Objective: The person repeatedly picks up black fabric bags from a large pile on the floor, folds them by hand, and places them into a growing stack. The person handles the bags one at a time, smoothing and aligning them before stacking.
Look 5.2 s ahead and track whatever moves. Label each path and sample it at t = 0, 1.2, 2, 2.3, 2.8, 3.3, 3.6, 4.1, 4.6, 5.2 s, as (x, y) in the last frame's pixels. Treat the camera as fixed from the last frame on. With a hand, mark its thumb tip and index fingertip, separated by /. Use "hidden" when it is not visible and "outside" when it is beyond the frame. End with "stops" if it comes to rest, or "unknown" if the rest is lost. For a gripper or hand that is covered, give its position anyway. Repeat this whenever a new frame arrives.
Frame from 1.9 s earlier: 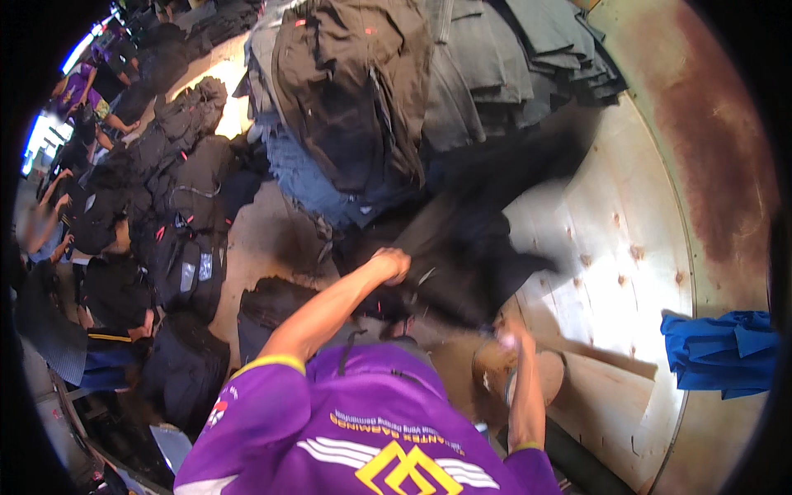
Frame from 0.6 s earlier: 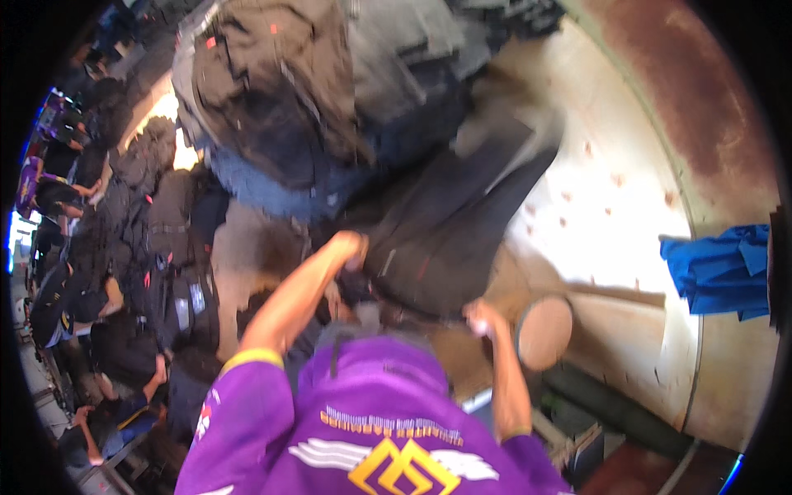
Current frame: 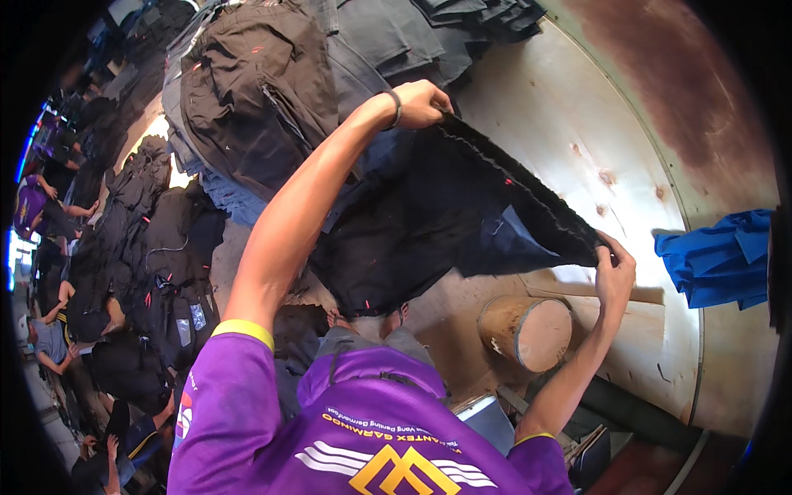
black trousers: (476, 204) (365, 232) stops
black trousers: (257, 93) (257, 93) (229, 96) (311, 225) (414, 270) (378, 313) (361, 319) (358, 308) (361, 295) (375, 296)
left hand: (432, 120)/(444, 119) (227, 136)/(206, 153) (267, 142)/(263, 153) (375, 293)/(366, 288) (338, 301)/(339, 293) (365, 326)/(359, 306) (320, 367)/(319, 359) (318, 338)/(319, 330) (319, 307)/(318, 303) (294, 288)/(300, 274)
right hand: (596, 253)/(593, 239) (394, 306)/(397, 298) (350, 292)/(354, 279) (357, 279)/(355, 268) (465, 260)/(472, 253) (399, 317)/(407, 302) (428, 346)/(430, 339) (413, 312)/(423, 314) (415, 316)/(425, 304) (473, 296)/(466, 288)

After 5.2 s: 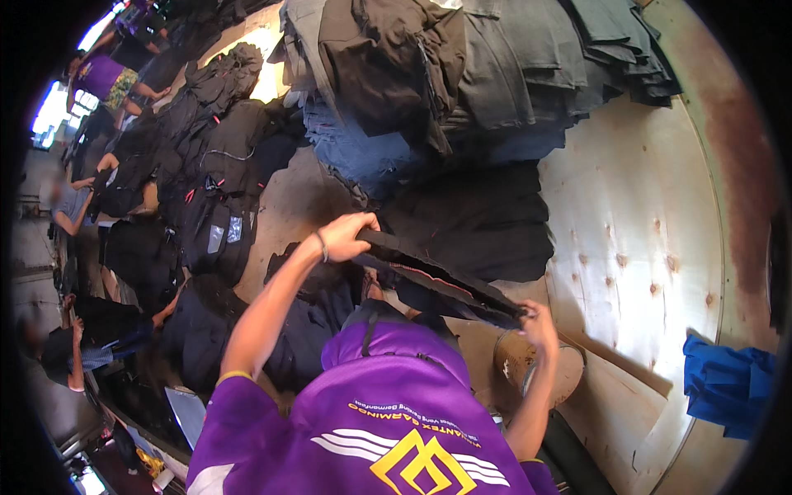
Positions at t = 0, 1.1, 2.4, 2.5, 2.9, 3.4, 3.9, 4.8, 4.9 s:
black trousers: (439, 282) (584, 264) (444, 224) stops
black trousers: (390, 68) (390, 68) (390, 68) (390, 68) (377, 30) outside (389, 126) (367, 116) (369, 109)
left hand: (366, 244)/(377, 232) (588, 145)/(596, 145) (369, 86)/(362, 97) (363, 82)/(355, 90) (352, 69)/(342, 73) outside (412, 120)/(396, 116) (387, 118)/(380, 124) (373, 115)/(372, 123)
right hand: (522, 318)/(519, 308) (670, 349)/(671, 332) (437, 312)/(444, 306) (436, 312)/(442, 306) (435, 300)/(442, 292) (428, 278)/(435, 271) (437, 272)/(444, 265) (402, 136)/(409, 135) (393, 144)/(400, 142)

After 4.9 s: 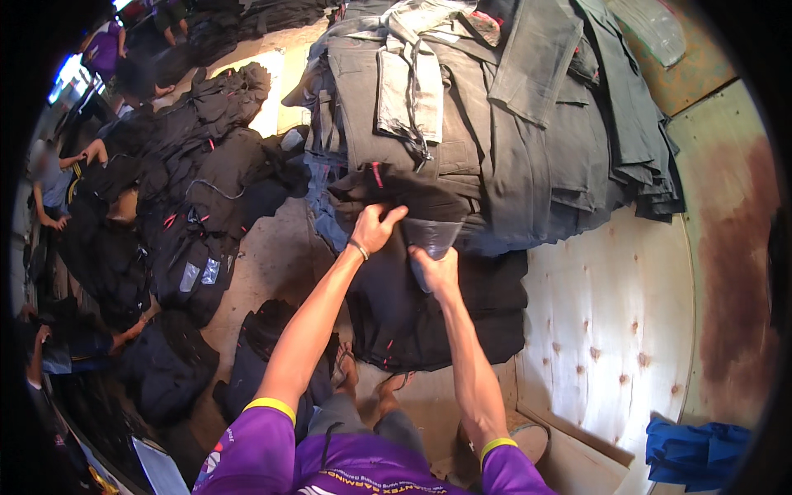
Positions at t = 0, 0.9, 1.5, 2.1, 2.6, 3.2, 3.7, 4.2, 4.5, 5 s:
black trousers: (408, 223) outside (428, 125) (347, 266) (325, 358) (341, 379) (403, 409) (431, 405) (426, 395) (428, 370)
black trousers: hidden (349, 95) (347, 95) (395, 106) stops
left hand: (396, 211)/(390, 215) (301, 289)/(300, 268) (310, 343)/(312, 336) (291, 267)/(297, 244) (304, 375)/(310, 367) (320, 402)/(321, 399) (354, 396)/(361, 380) (382, 384)/(385, 373) (370, 380)/(368, 360) (376, 341)/(380, 341)
right hand: (413, 249)/(418, 245) outside/(601, 2) (478, 128)/(521, 115) (380, 294)/(395, 249) (339, 376)/(363, 351) (380, 373)/(371, 363) (446, 411)/(432, 400) (493, 389)/(495, 387) (471, 400)/(478, 391) (495, 387)/(487, 380)

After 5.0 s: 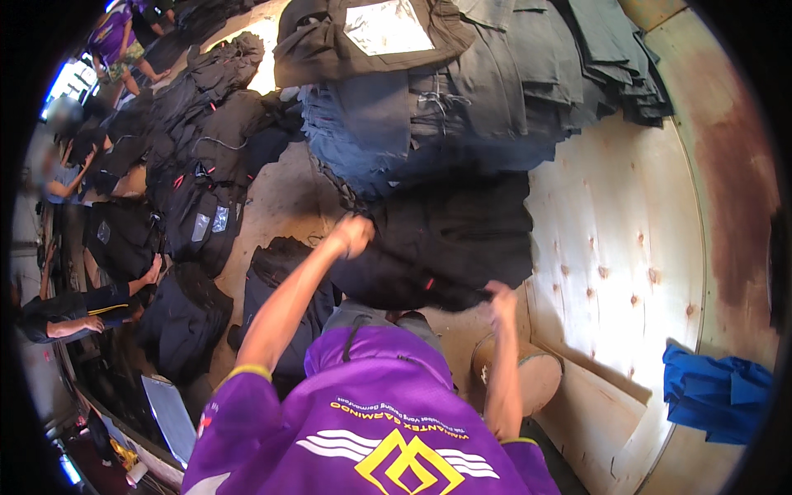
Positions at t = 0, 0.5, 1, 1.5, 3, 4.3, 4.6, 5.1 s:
black trousers: (421, 270) (464, 250) (479, 259) (434, 200) stops
left hand: (365, 237)/(370, 239) (404, 230)/(400, 228) (457, 201)/(457, 198) (444, 191)/(459, 177) (394, 306)/(371, 310) unknown
right hand: (496, 296)/(487, 289) (518, 340)/(512, 341) (543, 334)/(559, 319) (494, 297)/(502, 275) (446, 285)/(454, 281) (422, 305)/(427, 301) (424, 297)/(427, 294) (368, 91)/(389, 81)

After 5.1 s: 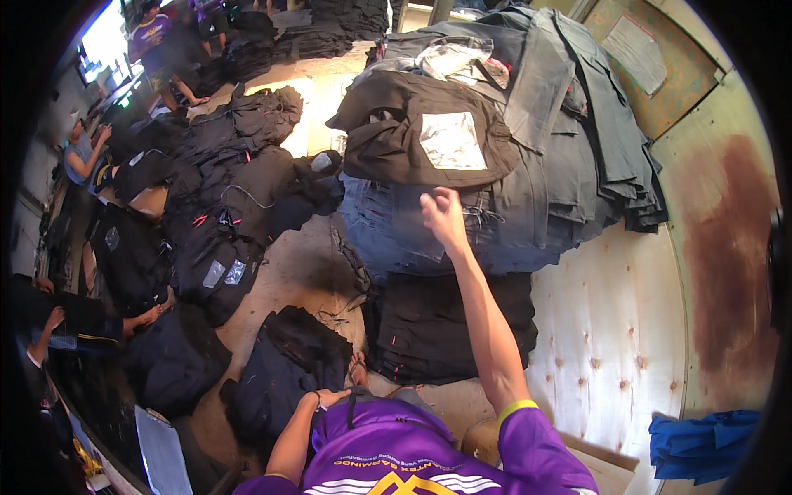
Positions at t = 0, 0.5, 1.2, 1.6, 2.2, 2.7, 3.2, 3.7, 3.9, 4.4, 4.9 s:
black trousers: (423, 134) (431, 152) (409, 361) (425, 334) (398, 388) (394, 395) (454, 340) (418, 391) (417, 390) (408, 395) (487, 322)
left hand: (349, 391)/(335, 405) (308, 320)/(312, 316) (390, 337)/(393, 322) (406, 336)/(401, 307) (357, 388)/(355, 376) (341, 401)/(333, 393) (393, 297)/(391, 300) (371, 350)/(369, 348) (359, 379)/(359, 373) (343, 389)/(351, 385) (422, 282)/(436, 264)
right hand: (427, 200)/(442, 192) (463, 188)/(460, 182) (415, 363)/(422, 349) (428, 355)/(431, 345) (447, 393)/(443, 382) (464, 418)/(462, 399) (528, 366)/(524, 349) (482, 415)/(480, 412) (472, 418)/(470, 411) (456, 433)/(455, 423) (585, 349)/(587, 329)

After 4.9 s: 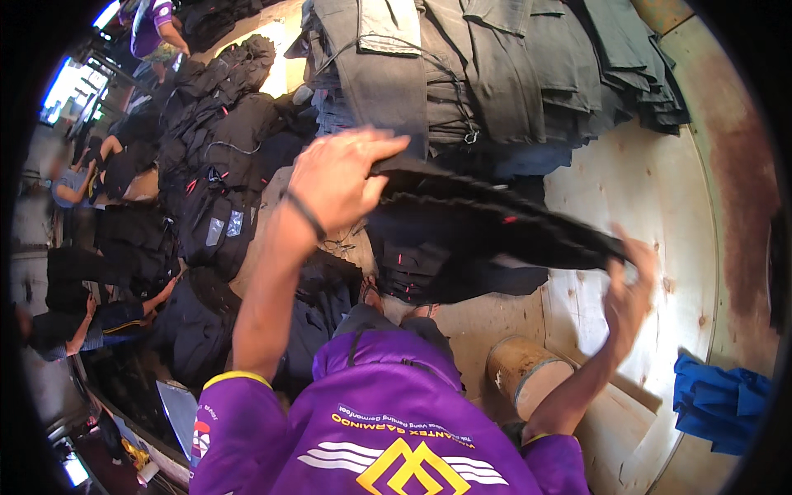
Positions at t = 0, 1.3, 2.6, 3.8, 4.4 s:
black trousers: (476, 229) (395, 264) (534, 250) (460, 236) (460, 236)
left hand: (378, 189)/(393, 165) (346, 250)/(357, 232) (557, 156)/(573, 157) (364, 103)/(347, 101) (315, 350)/(310, 354)
right hand: (599, 263)/(600, 238) (397, 247)/(406, 246) (624, 296)/(621, 279) (428, 315)/(435, 304) (447, 280)/(451, 280)

